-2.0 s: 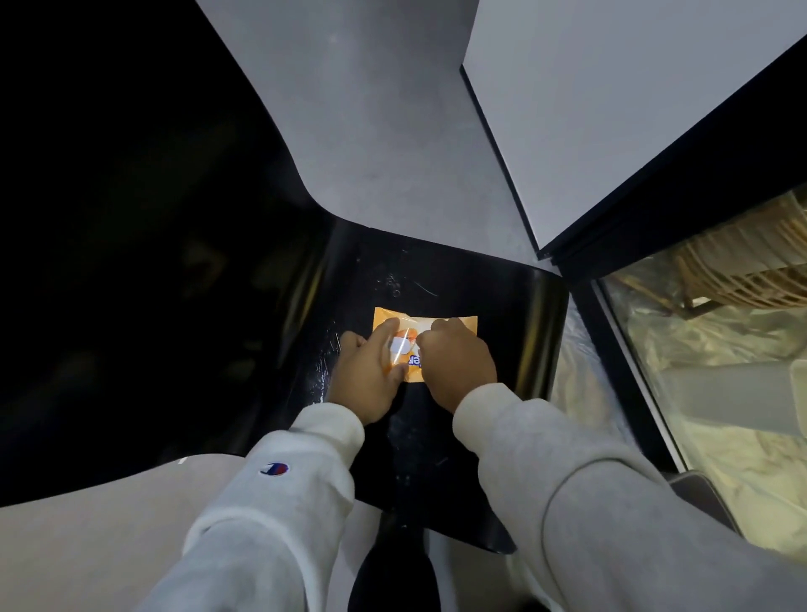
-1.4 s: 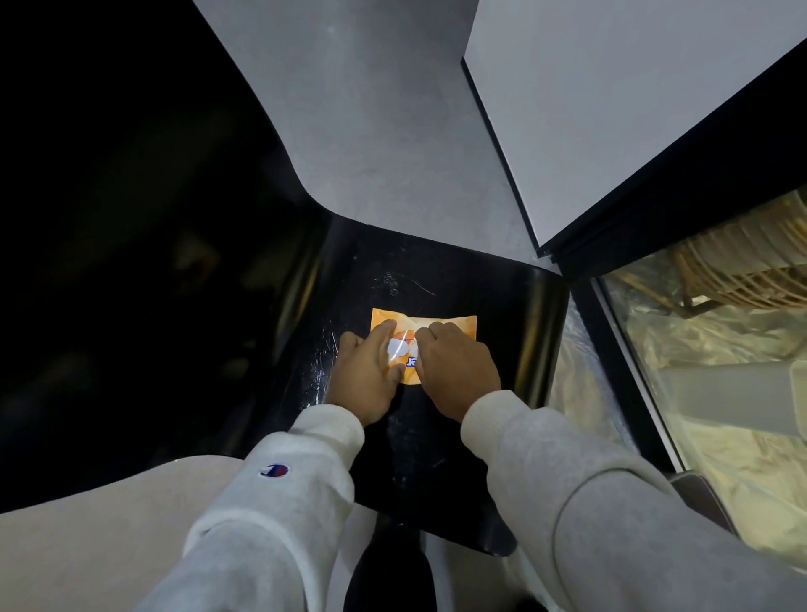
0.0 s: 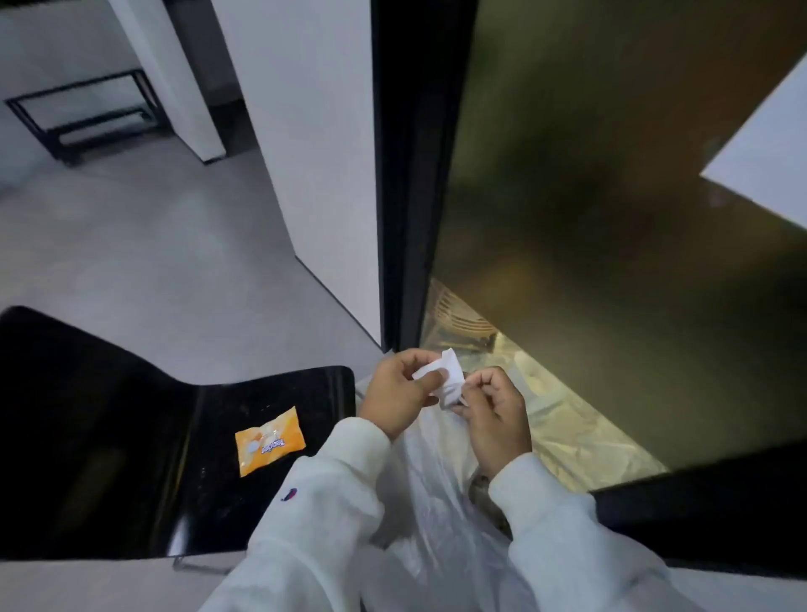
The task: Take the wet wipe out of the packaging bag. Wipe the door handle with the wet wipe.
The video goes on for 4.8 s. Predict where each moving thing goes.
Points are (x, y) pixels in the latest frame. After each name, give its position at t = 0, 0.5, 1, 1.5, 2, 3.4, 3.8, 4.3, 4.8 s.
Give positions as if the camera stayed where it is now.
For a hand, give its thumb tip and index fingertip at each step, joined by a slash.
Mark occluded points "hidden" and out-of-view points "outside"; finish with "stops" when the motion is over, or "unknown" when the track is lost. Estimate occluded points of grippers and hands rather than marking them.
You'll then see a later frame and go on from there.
white wet wipe: (446, 375) outside outside outside outside outside outside outside outside
left hand: (443, 374)/(445, 369) outside outside outside outside outside outside outside (802, 446)/outside
right hand: (465, 387)/(464, 393) outside outside outside outside outside outside outside outside

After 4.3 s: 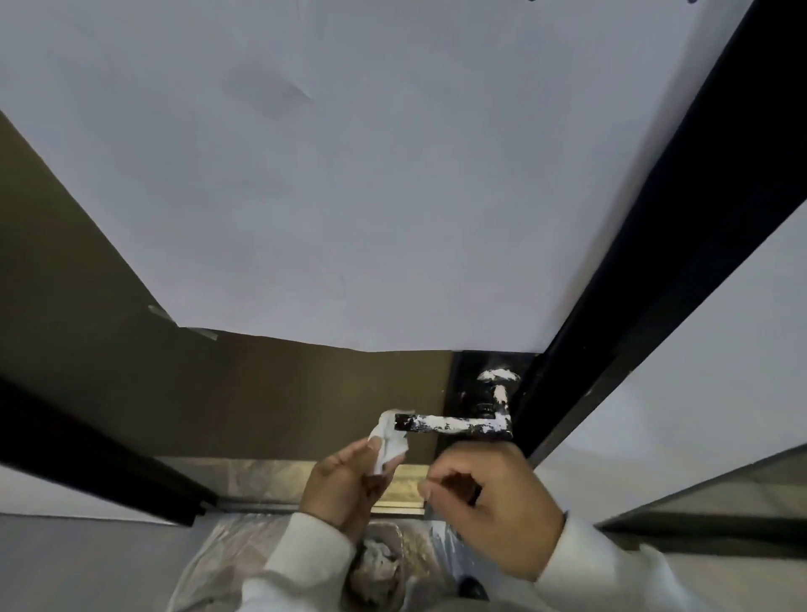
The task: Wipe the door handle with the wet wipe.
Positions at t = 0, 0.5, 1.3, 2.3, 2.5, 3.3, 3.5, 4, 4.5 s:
white wet wipe: (390, 440) (412, 455) (408, 450) (412, 421) (413, 419) (422, 425) (425, 428) (423, 434) (420, 440)
left hand: (382, 441)/(389, 438) (397, 469)/(401, 470) (398, 425)/(407, 407) (398, 429)/(403, 410) (398, 430)/(405, 413) (400, 425)/(404, 410) (398, 428)/(404, 411) (399, 430)/(405, 413) (383, 443)/(400, 401)
right hand: (422, 481)/(427, 494) (408, 473)/(402, 463) (412, 442)/(406, 431) (409, 457)/(408, 436) (411, 467)/(408, 439) (434, 443)/(425, 436) (437, 466)/(427, 454) (418, 427)/(411, 420) (428, 469)/(417, 467)

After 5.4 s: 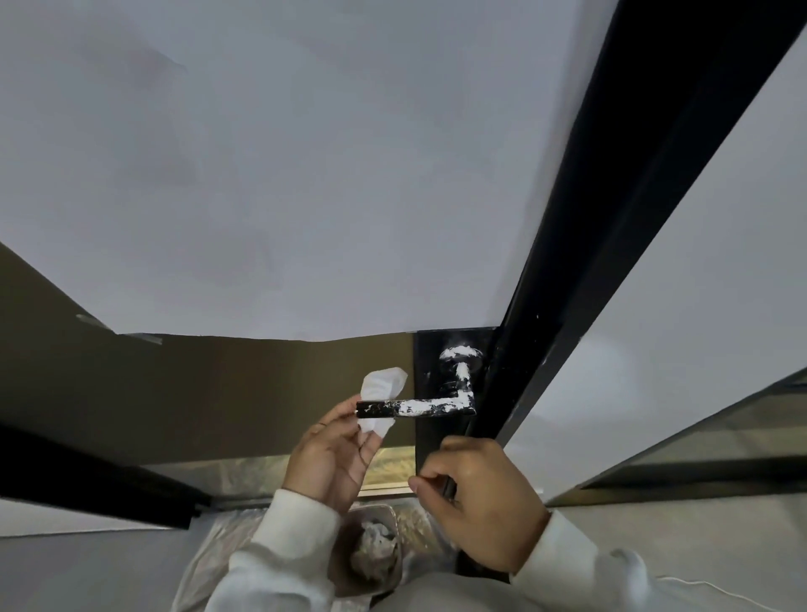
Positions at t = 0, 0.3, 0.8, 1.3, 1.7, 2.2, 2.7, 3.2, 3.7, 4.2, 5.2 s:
white wet wipe: (381, 395) (391, 393) (376, 415) (381, 415) (382, 415) (363, 403) (429, 392) (405, 409) (398, 423) (392, 425) (393, 419)
left hand: (365, 422)/(372, 400) (385, 441)/(384, 398) (388, 399)/(373, 404) (396, 420)/(391, 397) (389, 421)/(396, 403) (359, 386)/(366, 380) (378, 413)/(378, 384) (365, 419)/(373, 402) stops
right hand: (408, 476)/(424, 494) (419, 484)/(438, 498) (424, 488)/(436, 500) (413, 504)/(423, 514) (420, 499)/(427, 510) (404, 452)/(402, 415) (438, 400)/(422, 375) (427, 422)/(396, 418) (420, 440)/(390, 430) (405, 437)/(396, 433) (389, 423)/(400, 413)

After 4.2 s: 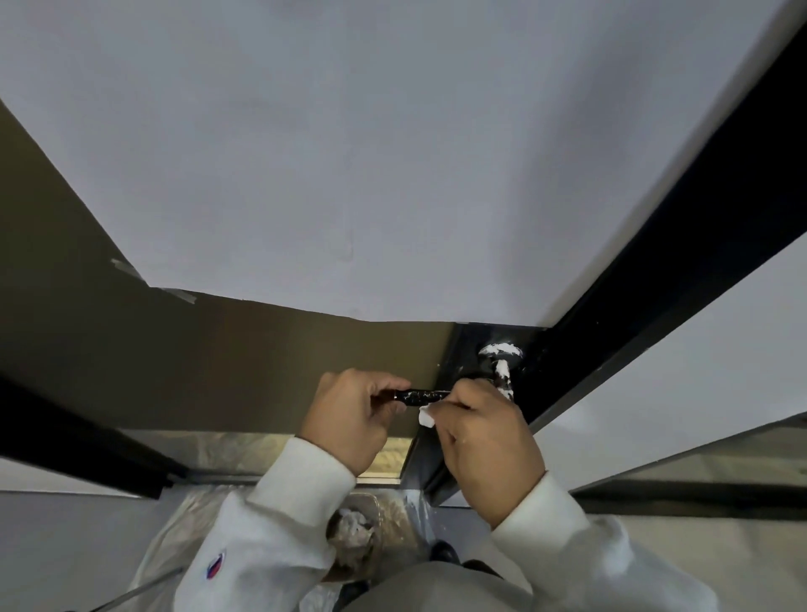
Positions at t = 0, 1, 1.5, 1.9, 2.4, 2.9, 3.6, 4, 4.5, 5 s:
white wet wipe: (427, 415) (426, 409) (428, 418) (442, 386) (436, 397) (459, 426) (481, 415) (461, 412) (442, 417) (454, 426)
left hand: (400, 401)/(413, 383) (406, 403)/(418, 387) (403, 399)/(413, 383) (400, 401)/(410, 382) (401, 400)/(414, 381) (436, 397)/(442, 390) (440, 402)/(439, 392) (425, 403)/(433, 379) (409, 407)/(430, 376) (425, 400)/(440, 389)
right hand: (439, 429)/(432, 423) (421, 412)/(437, 404) (426, 416)/(436, 408) (444, 400)/(451, 373) (434, 411)/(441, 389) (459, 427)/(474, 427) (496, 415)/(471, 411) (476, 418)/(457, 410) (455, 426)/(446, 424) (470, 428)/(461, 426)

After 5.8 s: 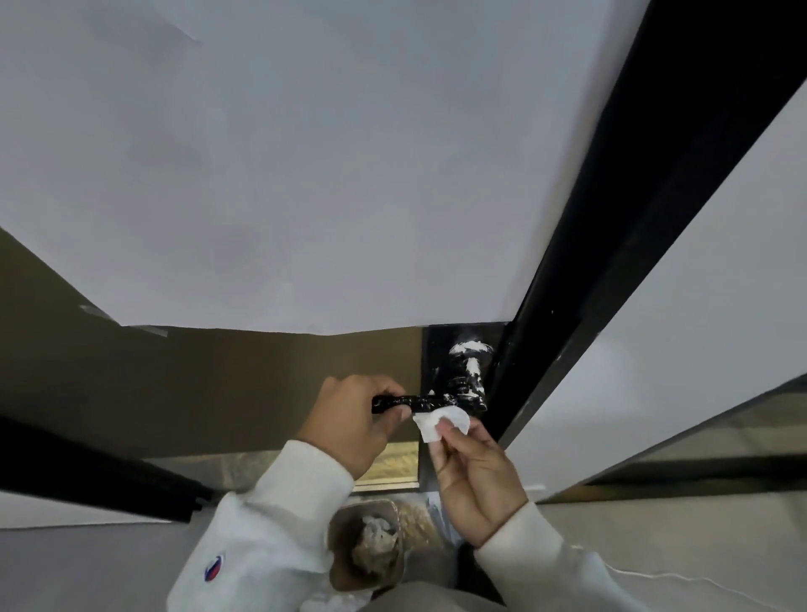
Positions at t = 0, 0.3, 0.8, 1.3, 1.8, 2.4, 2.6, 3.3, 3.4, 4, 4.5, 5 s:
white wet wipe: (441, 423) (424, 416) (453, 414) (442, 425) (447, 417) (460, 441) (457, 419) (466, 414) (467, 415) (463, 413) (469, 429) (462, 426)
left hand: (406, 400)/(409, 399) (407, 402)/(409, 397) (409, 403)/(412, 400) (407, 403)/(411, 398) (403, 397)/(411, 392) (400, 403)/(420, 409) (403, 405)/(423, 407) (405, 405)/(420, 405) (420, 404)/(419, 413) (443, 406)/(429, 417) (441, 402)/(432, 404) (440, 406)/(433, 408)
right hand: (439, 425)/(450, 417) (415, 424)/(435, 416) (444, 417)/(467, 414) (462, 429)/(442, 409) (452, 434)/(441, 420) (455, 452)/(470, 445) (459, 427)/(485, 419) (458, 421)/(486, 415) (462, 424)/(485, 418) (477, 415)/(459, 400) (479, 417)/(449, 402) (474, 420)/(442, 408)

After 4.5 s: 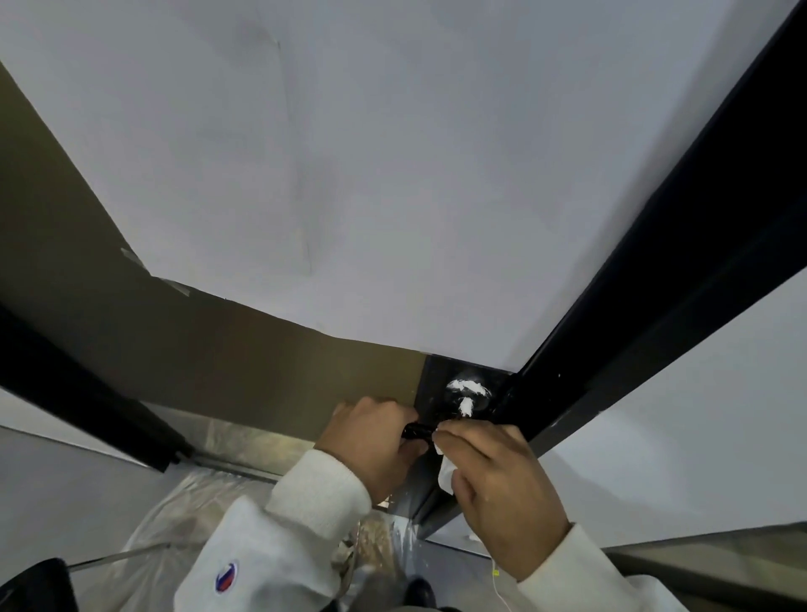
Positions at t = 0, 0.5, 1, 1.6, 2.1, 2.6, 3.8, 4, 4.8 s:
white wet wipe: (446, 468) (440, 463) (474, 451) (456, 459) (467, 447) (467, 425) (463, 414) (459, 412) (465, 408)
right hand: (459, 459)/(434, 435) (453, 461)/(425, 439) (463, 449)/(468, 451) (443, 464)/(461, 456) (463, 443)/(465, 450) (473, 438)/(476, 402) (463, 416)/(462, 418) (451, 408)/(451, 412) (453, 403)/(452, 402)

